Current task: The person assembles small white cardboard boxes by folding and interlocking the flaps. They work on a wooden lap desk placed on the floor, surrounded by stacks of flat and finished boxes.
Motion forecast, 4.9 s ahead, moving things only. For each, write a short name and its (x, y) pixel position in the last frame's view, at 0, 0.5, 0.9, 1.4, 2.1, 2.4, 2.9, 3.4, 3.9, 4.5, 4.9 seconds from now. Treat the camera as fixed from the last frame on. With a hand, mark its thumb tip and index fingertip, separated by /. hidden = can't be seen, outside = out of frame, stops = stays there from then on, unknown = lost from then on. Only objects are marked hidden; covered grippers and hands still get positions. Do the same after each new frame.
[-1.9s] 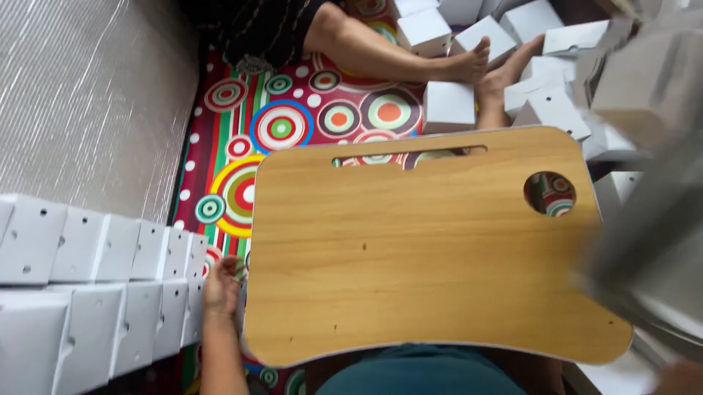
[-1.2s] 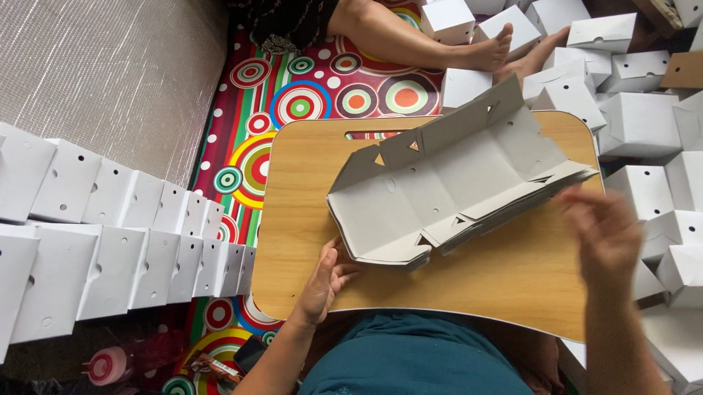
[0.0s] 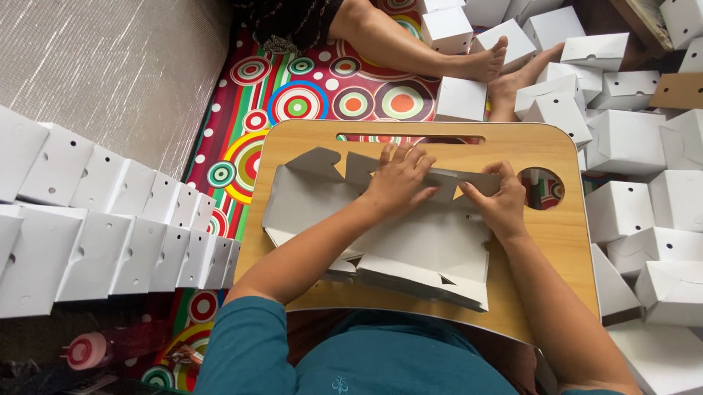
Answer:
stack of flat white box blanks: (379, 228) (374, 228) (372, 231) (379, 229) (382, 229) (383, 217) (386, 203) (388, 205) (383, 208) (381, 217) (379, 215)
left hand: (436, 190)/(434, 158) (423, 201)/(426, 177) (433, 205)/(426, 183) (446, 201)/(432, 163) (441, 191)/(440, 167) (439, 178)/(431, 161) (436, 215)/(438, 170) (393, 285)/(407, 250) (420, 268)/(411, 243) (415, 179)/(412, 175) (411, 177)/(412, 177)
right hand: (463, 183)/(483, 171) (458, 192)/(468, 173) (459, 191)/(465, 186) (463, 183)/(470, 183) (466, 191)/(483, 167) (460, 189)/(492, 149) (464, 179)/(493, 139) (482, 169)/(495, 148) (473, 176)/(482, 166) (483, 177)/(485, 177) (474, 180)/(472, 179)

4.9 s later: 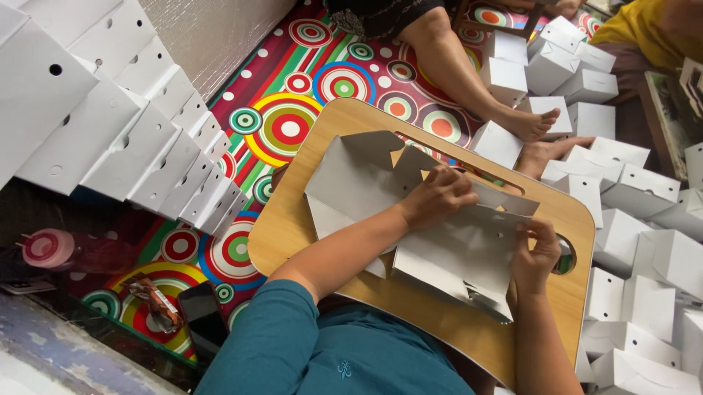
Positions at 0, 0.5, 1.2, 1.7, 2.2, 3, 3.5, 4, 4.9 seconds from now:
white cardboard folding box: (448, 237) (446, 235) (439, 234) (447, 237) (453, 234) (458, 216) (449, 216) (446, 227) (456, 217)
left hand: (467, 200)/(470, 200) (466, 200)/(471, 200) (454, 206)/(473, 188) (468, 204)/(476, 193) (468, 195)/(485, 188) (453, 261)/(457, 220) (424, 229)/(420, 214) (436, 218)/(430, 227) (445, 198)/(440, 184)
right hand: (521, 225)/(521, 222) (502, 210)/(500, 203) (528, 275)/(510, 209) (501, 205)/(501, 197) (495, 203)/(488, 197) (511, 221)/(515, 211) (501, 233)/(503, 228) (482, 238)/(492, 242) (509, 225)/(506, 213)

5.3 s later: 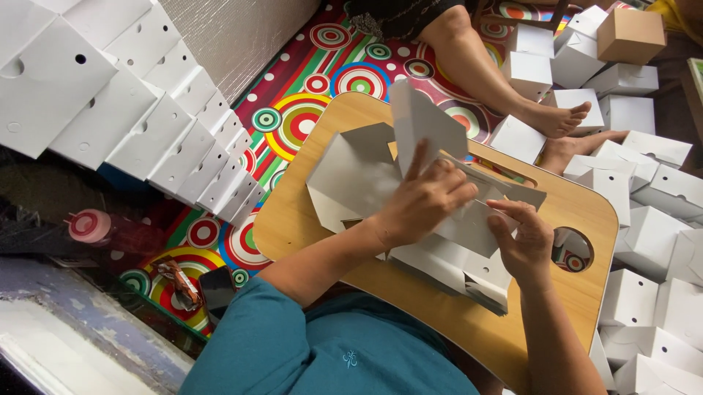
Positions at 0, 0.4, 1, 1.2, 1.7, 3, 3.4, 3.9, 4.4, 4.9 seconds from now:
white cardboard folding box: (456, 197) (454, 199) (465, 205) (466, 206) (455, 208) (463, 227) (466, 220) (464, 223) (466, 218) (452, 220)
left hand: (464, 195)/(468, 192) (458, 207)/(469, 202) (465, 247)/(477, 200) (442, 250)/(447, 204) (433, 240)/(391, 160) (445, 266)/(479, 236) (447, 230)/(472, 199) (485, 244)/(478, 191) (462, 290)/(471, 218) (459, 237)/(437, 183)
right hand: (491, 215)/(492, 200) (486, 217)/(488, 202) (496, 227)/(496, 214) (516, 278)/(554, 210) (463, 246)/(504, 195) (518, 236)/(517, 190) (529, 215)/(534, 216) (477, 238)/(498, 211) (533, 238)/(527, 186) (488, 220)/(489, 180)

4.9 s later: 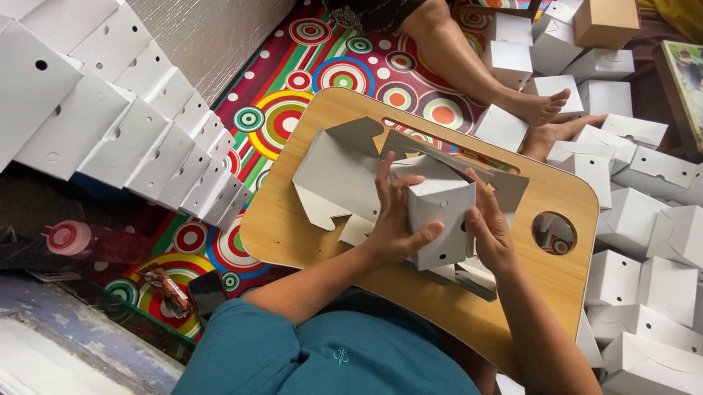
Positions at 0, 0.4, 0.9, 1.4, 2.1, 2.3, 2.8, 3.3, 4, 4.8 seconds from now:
white cardboard folding box: (437, 213) (451, 212) (453, 216) (445, 209) (448, 228) (462, 260) outside hidden hidden hidden
white cardboard folding box: hidden hidden hidden hidden hidden hidden (439, 214) (430, 218) (424, 217) (410, 219)
left hand: (442, 230)/(418, 177) (448, 264)/(448, 202) (442, 267)/(447, 209) (442, 243)/(424, 171) (446, 235)/(443, 170) (442, 238)/(469, 192) (452, 211)/(461, 190) (437, 184)/(455, 164) (436, 180)/(436, 180) (440, 184)/(440, 185)
right hand: (471, 211)/(471, 172) (484, 234)/(492, 185) (489, 211)/(466, 212) (485, 224)/(477, 179) (506, 245)/(504, 171) (516, 249)/(482, 180) outside (512, 201)/(513, 183) (509, 207)/(510, 198) (467, 180)/(465, 176)

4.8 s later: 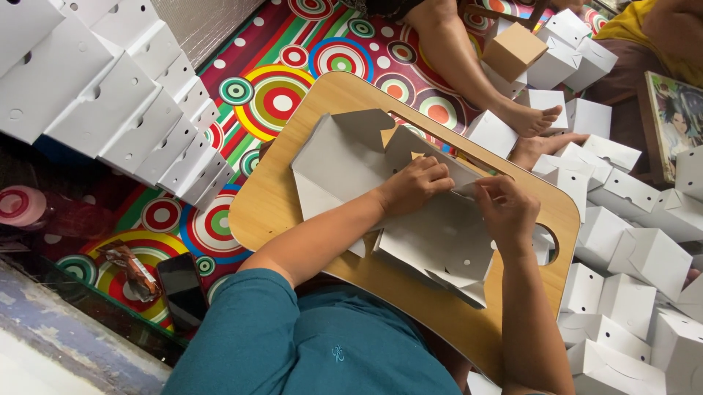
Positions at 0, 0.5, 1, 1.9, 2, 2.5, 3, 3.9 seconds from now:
white cardboard folding box: (428, 222) (436, 224) (435, 217) (448, 205) (448, 205) (475, 200) (480, 202) (487, 218)
left hand: (449, 186)/(448, 187) (442, 179)/(466, 175) (444, 183)/(462, 171) (449, 206)/(444, 213) (449, 210)/(445, 216) (453, 199)/(450, 155) (489, 211)/(499, 206) (484, 280)/(506, 220)
right hand: (477, 185)/(476, 181) (483, 179)/(478, 168) (454, 267)/(450, 253) (482, 219)/(491, 215) (465, 224)/(479, 210) (515, 220)/(512, 221) (506, 222)/(502, 223) (507, 232)/(499, 239)

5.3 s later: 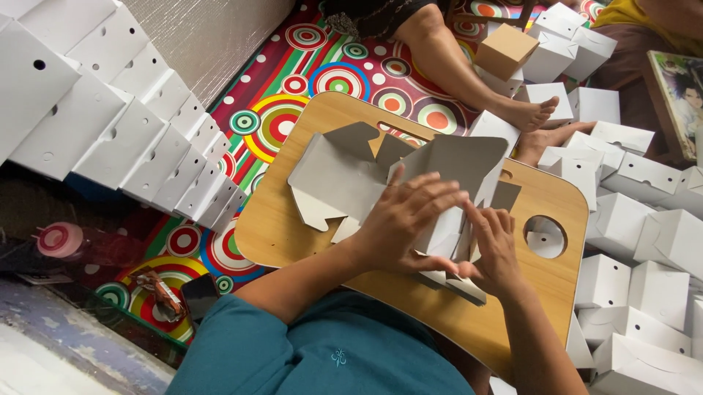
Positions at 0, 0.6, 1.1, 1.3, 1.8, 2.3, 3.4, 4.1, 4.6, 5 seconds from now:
white cardboard folding box: (445, 208) (443, 215) (449, 218) (446, 219) (436, 217) (426, 219) (447, 219) (447, 218) (439, 214) (436, 215)
left hand: (457, 272)/(458, 191) (436, 253)/(457, 208) (437, 238)/(447, 192) (440, 229)/(443, 188) (449, 254)/(417, 178) (444, 251)/(402, 175) (443, 268)/(441, 215) (441, 270)/(445, 205) (440, 254)/(425, 184) (437, 222)/(414, 167)
right hand: (451, 279)/(470, 199) (453, 235)/(478, 213) (520, 243)/(545, 202) (487, 213)/(506, 180) (498, 252)/(501, 195) (457, 236)/(457, 199) (489, 219)/(462, 222) (484, 256)/(466, 231) (482, 235)/(475, 197) (462, 235)/(475, 189)

